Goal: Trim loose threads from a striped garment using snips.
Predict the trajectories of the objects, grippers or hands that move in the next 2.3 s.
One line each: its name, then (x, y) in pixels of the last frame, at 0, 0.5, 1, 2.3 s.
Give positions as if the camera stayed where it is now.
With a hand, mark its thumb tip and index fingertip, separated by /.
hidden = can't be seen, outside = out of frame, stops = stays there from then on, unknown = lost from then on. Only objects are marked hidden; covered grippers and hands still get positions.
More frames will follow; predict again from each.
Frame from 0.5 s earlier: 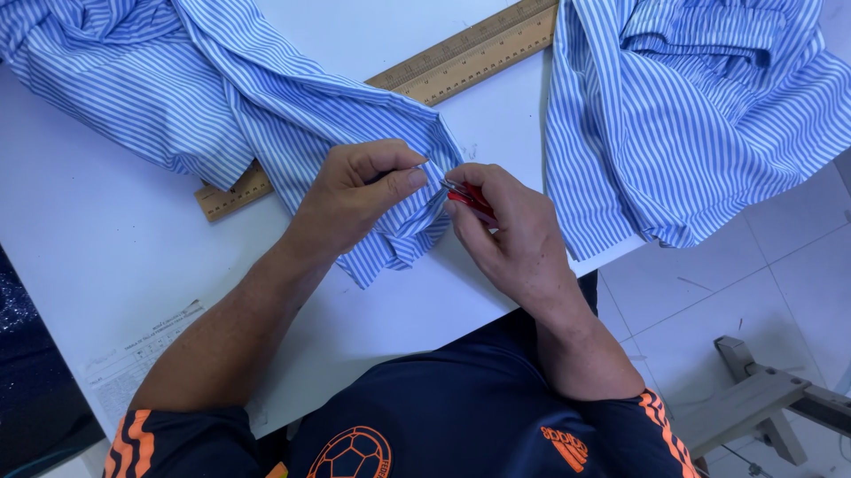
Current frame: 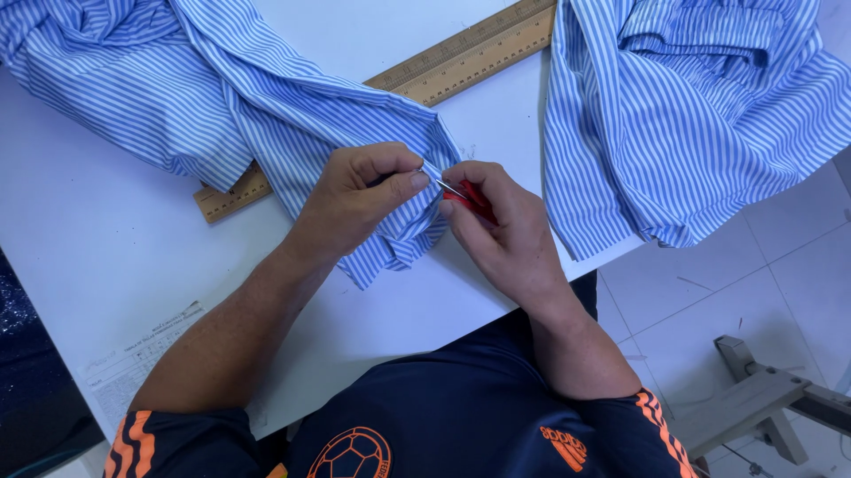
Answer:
red thread snips: (469, 199) (466, 201) (476, 223) (478, 202)
right hand: (446, 203)/(446, 174) (451, 192)/(455, 154) (462, 212)/(460, 167) (457, 203)/(461, 164)

